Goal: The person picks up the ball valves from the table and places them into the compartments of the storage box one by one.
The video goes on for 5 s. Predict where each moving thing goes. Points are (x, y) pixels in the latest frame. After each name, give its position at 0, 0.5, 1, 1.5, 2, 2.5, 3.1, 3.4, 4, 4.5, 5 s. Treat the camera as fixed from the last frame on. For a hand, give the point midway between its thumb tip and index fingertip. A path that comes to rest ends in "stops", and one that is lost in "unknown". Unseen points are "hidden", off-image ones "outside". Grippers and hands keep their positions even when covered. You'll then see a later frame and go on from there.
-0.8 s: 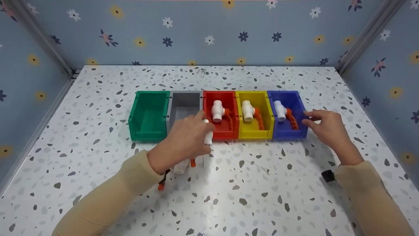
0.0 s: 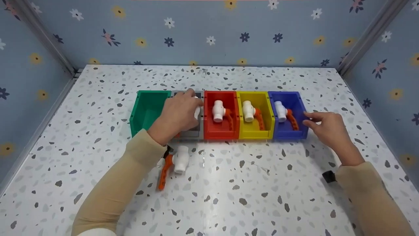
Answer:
left hand: (196, 111) (192, 106) (191, 104) (191, 107) (191, 108) (189, 109) (185, 111) (183, 108) (186, 130) (184, 157) (184, 160)

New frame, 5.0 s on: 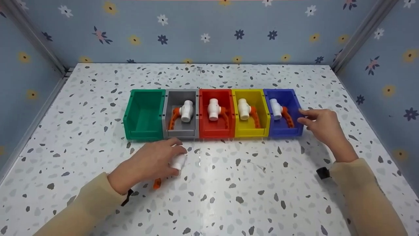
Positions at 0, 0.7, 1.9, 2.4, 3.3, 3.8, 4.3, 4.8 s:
white ball valve with orange handle: (177, 161) (175, 160) (150, 135) (147, 120) (150, 106) (153, 109) hidden hidden
left hand: (179, 159) (177, 158) (153, 136) (150, 119) (151, 103) (150, 102) (150, 105) (151, 109)

